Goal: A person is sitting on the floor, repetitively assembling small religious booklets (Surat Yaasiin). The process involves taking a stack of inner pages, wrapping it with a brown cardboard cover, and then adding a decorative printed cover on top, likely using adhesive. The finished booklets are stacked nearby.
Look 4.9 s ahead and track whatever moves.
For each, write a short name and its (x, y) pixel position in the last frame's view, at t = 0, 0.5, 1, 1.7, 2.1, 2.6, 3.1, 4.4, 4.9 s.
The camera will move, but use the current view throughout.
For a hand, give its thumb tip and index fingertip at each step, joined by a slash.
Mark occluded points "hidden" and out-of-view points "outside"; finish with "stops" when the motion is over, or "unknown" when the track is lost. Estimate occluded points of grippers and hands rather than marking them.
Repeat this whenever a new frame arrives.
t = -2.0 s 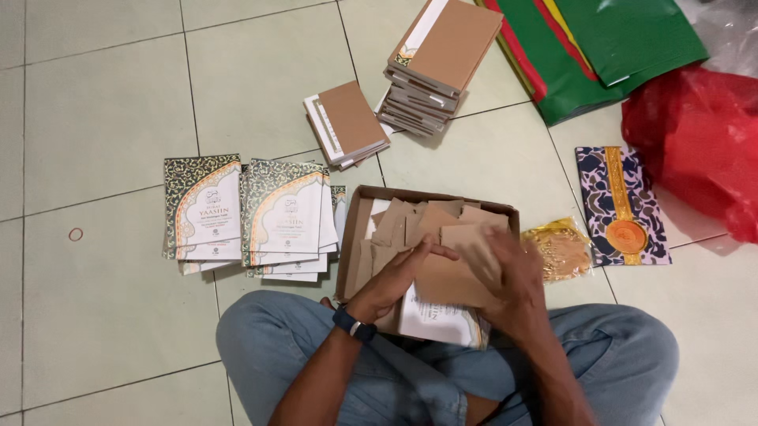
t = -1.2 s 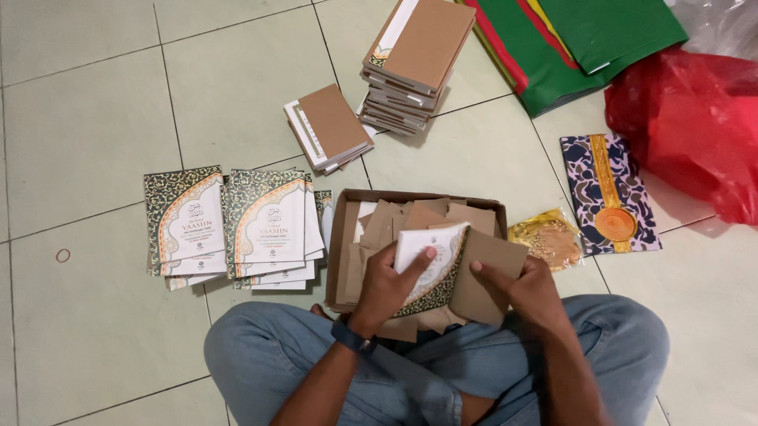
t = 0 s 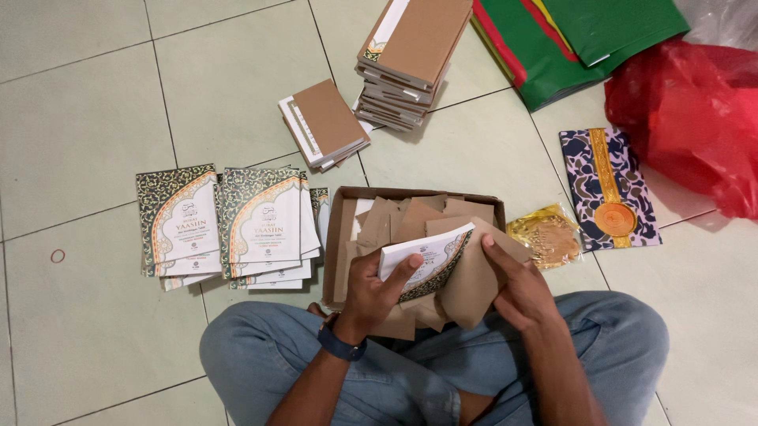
Yaasiin booklet: (426, 264) (383, 249) (348, 237) (417, 260) (416, 273) (425, 285) (419, 280) (398, 251) (265, 201)
brown paper sheet: (482, 273) (469, 264) (439, 273) (460, 231) (460, 231) (460, 231) (460, 231) hidden hidden
brown paper sheet: hidden hidden hidden (430, 254) (431, 263) (481, 281) (481, 280) (457, 234) (457, 234)
left hand: (421, 264)/(424, 266) (360, 251)/(366, 248) (292, 245)/(298, 233) (349, 232)/(414, 235) (409, 257)/(416, 293) (430, 259)/(420, 299) (406, 252)/(424, 259) (335, 231)/(372, 241) (376, 232)/(395, 236)
right hand: (485, 242)/(479, 240) (481, 234)/(481, 244) (452, 241)/(460, 242) (450, 261)/(457, 237) (414, 290)/(441, 246) (466, 263)/(474, 277) (470, 250)/(473, 259) (425, 285)/(429, 273) (241, 276)/(222, 228)

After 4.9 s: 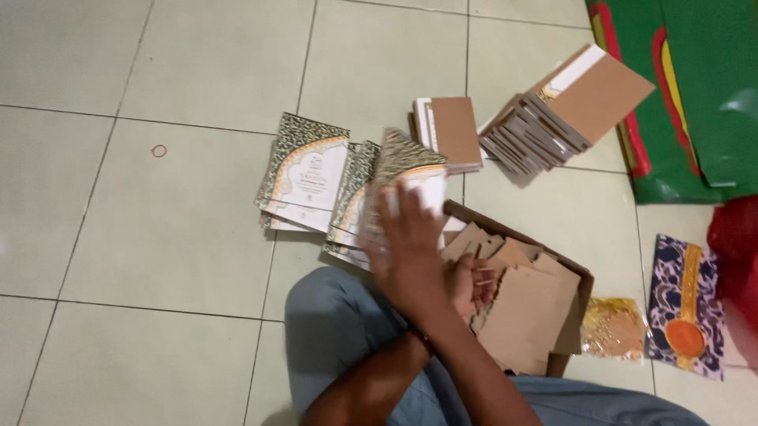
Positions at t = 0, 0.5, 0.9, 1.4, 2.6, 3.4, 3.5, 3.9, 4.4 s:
Yaasiin booklet: (405, 189) (386, 194) stops
Yaasiin booklet: (450, 131) (450, 131) (451, 134) (448, 134) (528, 307) (519, 314) (520, 314) (504, 300) (491, 278)
brown paper sheet: hidden hidden hidden hidden (646, 326) (725, 372) (728, 376) (674, 356) (642, 340)
left hand: (475, 258)/(491, 269) (482, 275)/(494, 267) (485, 259)/(493, 259) (478, 258)/(490, 247) (547, 295)/(554, 282) (569, 317)/(559, 305) (568, 317)/(557, 304) (548, 301)/(539, 288) (497, 266)/(497, 251)
right hand: (367, 250)/(383, 201) (449, 161)/(452, 141) (456, 175)/(456, 146) (445, 160)/(462, 172) (531, 320)/(576, 291) (608, 323)/(587, 331) (609, 321)/(588, 331) (604, 318)/(583, 318) (598, 316)/(585, 322)

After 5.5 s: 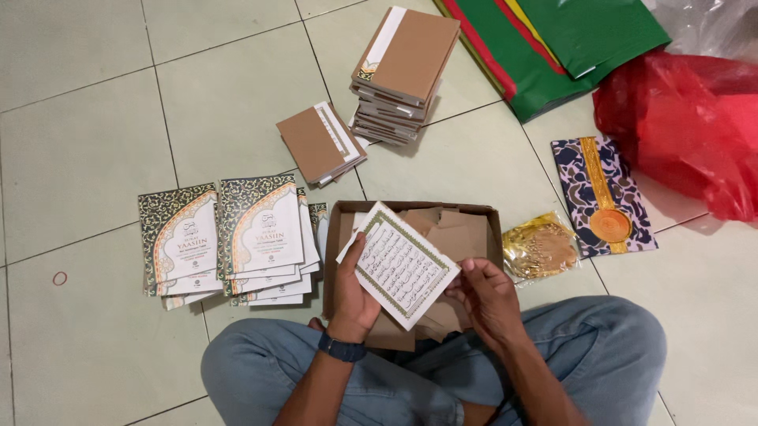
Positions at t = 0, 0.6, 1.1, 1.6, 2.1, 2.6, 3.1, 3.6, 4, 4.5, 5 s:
Yaasiin booklet: (400, 264) (406, 269) (455, 287) (429, 290) (423, 282) (420, 271) (408, 263) (375, 256) (381, 250) (408, 225) (247, 213)
brown paper sheet: hidden hidden (464, 286) (466, 286) (480, 287) (485, 279) (488, 275) (472, 273) (436, 265) stops
left hand: (366, 240)/(378, 236) (375, 246)/(386, 240) (401, 256)/(412, 246) (415, 267)/(438, 279) (426, 271)/(426, 259) (407, 262)/(411, 248) (387, 258)/(392, 244) (330, 248)/(335, 231) (339, 247)/(344, 232) (405, 280)/(399, 255) (358, 271)/(368, 267)
right hand: (468, 269)/(461, 275) (439, 290)/(466, 237) (484, 271)/(496, 280) (452, 282)/(458, 261) (458, 265)/(466, 278) (477, 256)/(478, 267) (486, 251)/(483, 257) (475, 253)/(479, 264) (451, 273)/(440, 273) (442, 224)/(446, 227) (259, 221)/(270, 197)

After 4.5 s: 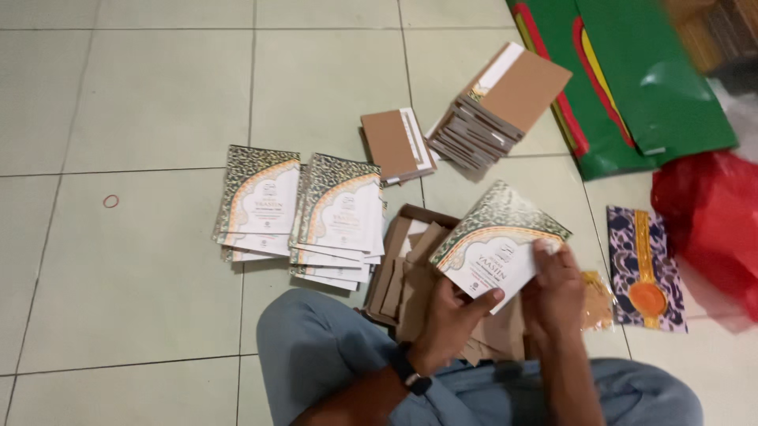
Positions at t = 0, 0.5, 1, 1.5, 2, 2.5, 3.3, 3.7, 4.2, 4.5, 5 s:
Yaasiin booklet: (500, 245) (349, 191) (335, 205) stops
Yaasiin booklet: (394, 143) (394, 143) (394, 143) (397, 139) (463, 250) (488, 297) (482, 296) (478, 296) (473, 299) (465, 284) (462, 288)
brown paper sheet: hidden hidden hidden hidden hidden (510, 305) (545, 319) (546, 321) (547, 323) (544, 305) (544, 302)
left hand: (497, 295)/(486, 271) (410, 276)/(421, 274) (431, 273)/(445, 263) (422, 256)/(437, 255) (398, 227)/(431, 228) (489, 290)/(490, 282) (507, 284)/(514, 287) (490, 280)/(498, 283) (484, 276)/(494, 283) (472, 264)/(484, 271) (466, 261)/(476, 267)
right hand: (535, 253)/(536, 256) (371, 202)/(378, 183) (379, 180)/(388, 168) (381, 163)/(387, 147) (504, 276)/(486, 251) (554, 315)/(541, 287) (539, 292)/(541, 303) (551, 297)/(548, 302) (550, 295)/(546, 304) (538, 299)/(537, 307) (534, 297)/(528, 304)

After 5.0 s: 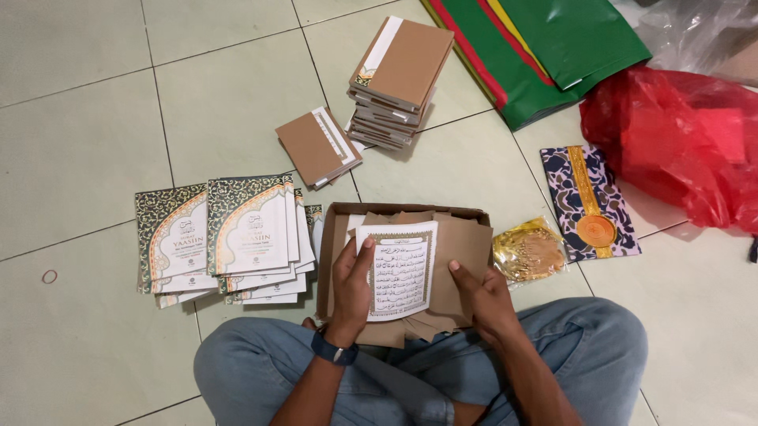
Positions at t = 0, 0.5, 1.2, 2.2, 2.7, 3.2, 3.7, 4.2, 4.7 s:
Yaasiin booklet: (397, 270) (398, 271) (396, 255) (404, 253) (414, 262) (418, 260) (416, 263) (427, 266) (430, 265)
brown paper sheet: (459, 265) (462, 268) (449, 222) (465, 222) (484, 234) (483, 232) (490, 235) (499, 240) (501, 238)
left hand: (369, 247)/(385, 249) (363, 247)/(379, 246) (356, 246)/(361, 236) (400, 263)/(378, 236) (416, 272)/(394, 240) (416, 273)/(396, 242) (415, 273)/(397, 240) (427, 282)/(413, 249) (430, 282)/(416, 248)
right hand: (447, 263)/(448, 271) (447, 267)/(447, 273) (436, 268)/(443, 286) (463, 265)/(455, 270) (465, 255)/(470, 249) (466, 253)/(467, 246) (469, 257)/(471, 248) (474, 264)/(464, 256) (475, 260)/(462, 253)

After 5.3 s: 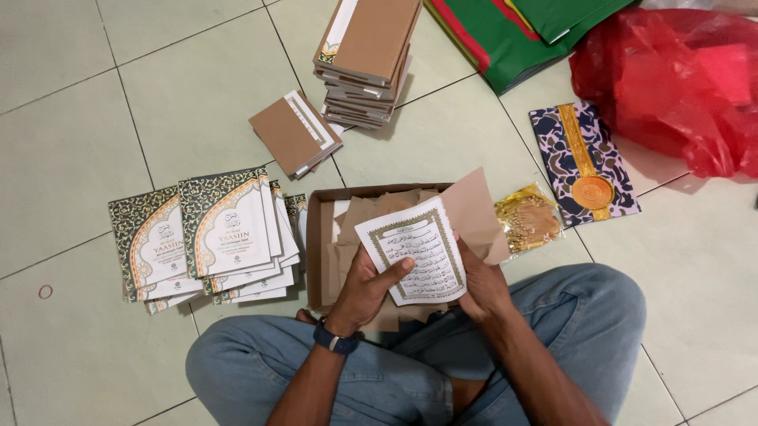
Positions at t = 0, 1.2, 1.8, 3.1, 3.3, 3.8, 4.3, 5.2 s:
Yaasiin booklet: (412, 251) (390, 230) (399, 224) (366, 251) (403, 259) (405, 256) (403, 259) (393, 266)
brown paper sheet: (476, 218) (428, 247) (455, 236) (407, 226) stops
left hand: (412, 268)/(399, 232) (405, 270)/(374, 217) (402, 271)/(372, 216) (349, 256)/(330, 216) (372, 265)/(357, 218) (393, 272)/(383, 219) (402, 277)/(384, 225) (359, 253)/(353, 220)
right hand: (454, 242)/(442, 238) (425, 257)/(434, 254) (446, 237)/(452, 231) (424, 253)/(460, 214) (396, 284)/(409, 250) (403, 272)/(407, 249) (407, 266)/(420, 235) (449, 248)/(428, 238)

